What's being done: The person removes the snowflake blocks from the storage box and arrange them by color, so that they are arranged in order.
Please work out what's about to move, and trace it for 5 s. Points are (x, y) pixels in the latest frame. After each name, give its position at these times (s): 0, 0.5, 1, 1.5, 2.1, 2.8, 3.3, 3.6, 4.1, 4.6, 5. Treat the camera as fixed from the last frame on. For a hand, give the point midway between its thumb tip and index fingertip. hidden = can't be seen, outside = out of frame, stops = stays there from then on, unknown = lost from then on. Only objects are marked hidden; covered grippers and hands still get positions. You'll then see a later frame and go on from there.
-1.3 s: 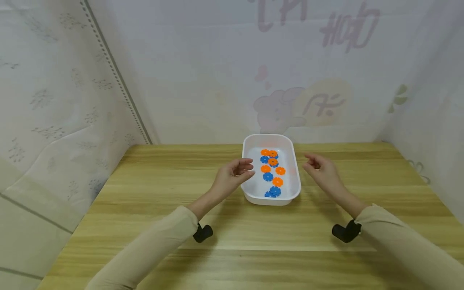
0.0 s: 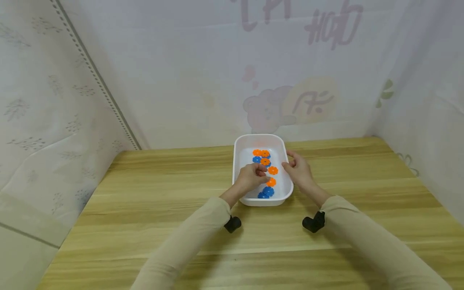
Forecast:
orange snowflake block: (271, 183) (271, 182) (271, 182) (270, 182) (267, 165) (212, 162) (206, 170) stops

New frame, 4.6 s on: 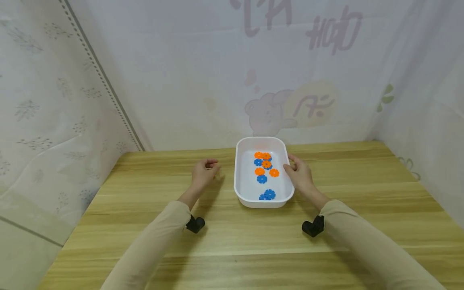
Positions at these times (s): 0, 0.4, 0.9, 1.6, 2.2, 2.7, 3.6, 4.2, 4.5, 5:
orange snowflake block: (260, 172) (260, 172) (260, 172) (262, 172) (261, 171) (261, 172) (260, 170) (265, 162) (264, 158) (241, 152)
left hand: (214, 165) (247, 159) (254, 163) (253, 168) (254, 171) (255, 173) (255, 170) (258, 163) (257, 159) (235, 152)

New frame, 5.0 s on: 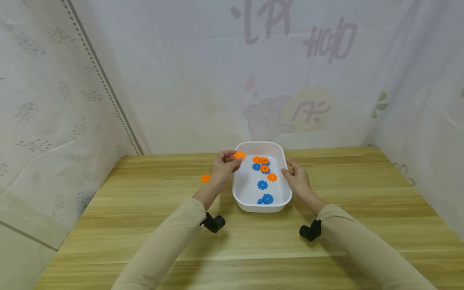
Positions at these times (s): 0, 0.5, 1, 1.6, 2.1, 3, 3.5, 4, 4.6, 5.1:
orange snowflake block: (240, 155) (204, 165) (193, 174) (193, 177) stops
left hand: (233, 156) (197, 165) (187, 175) (186, 179) (185, 179) (191, 173) (232, 164) (254, 168) (264, 174) (266, 175)

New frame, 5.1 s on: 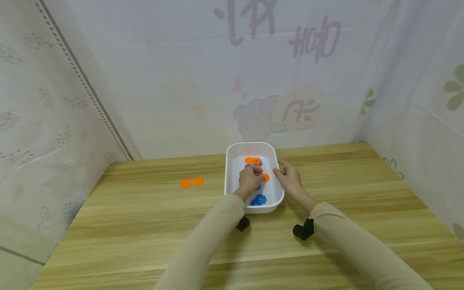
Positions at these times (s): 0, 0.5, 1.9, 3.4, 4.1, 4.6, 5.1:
orange snowflake block: (265, 177) (265, 177) (264, 177) (266, 176) (260, 163) (240, 154) (204, 161)
left hand: (258, 176) (258, 178) (259, 179) (260, 176) (254, 163) (233, 155) (196, 161)

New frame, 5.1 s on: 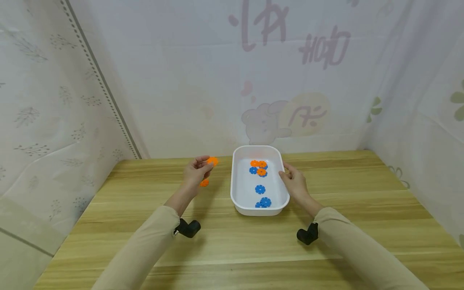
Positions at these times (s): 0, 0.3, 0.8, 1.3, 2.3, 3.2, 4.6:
orange snowflake block: (212, 161) (193, 171) (180, 180) (178, 184) stops
left hand: (204, 161) (184, 170) (173, 179) (171, 183) (170, 185) (218, 165) (253, 170)

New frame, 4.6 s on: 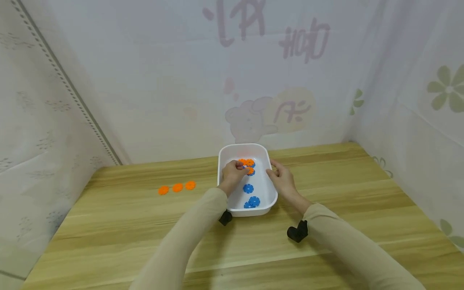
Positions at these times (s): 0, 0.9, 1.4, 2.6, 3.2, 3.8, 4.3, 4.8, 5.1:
orange snowflake block: (250, 171) (248, 171) (248, 170) (249, 165) (236, 160) (212, 163) (188, 172) (155, 186) (148, 190)
left hand: (240, 169) (242, 173) (242, 173) (242, 167) (230, 161) (205, 163) (179, 173) (147, 185) (140, 190)

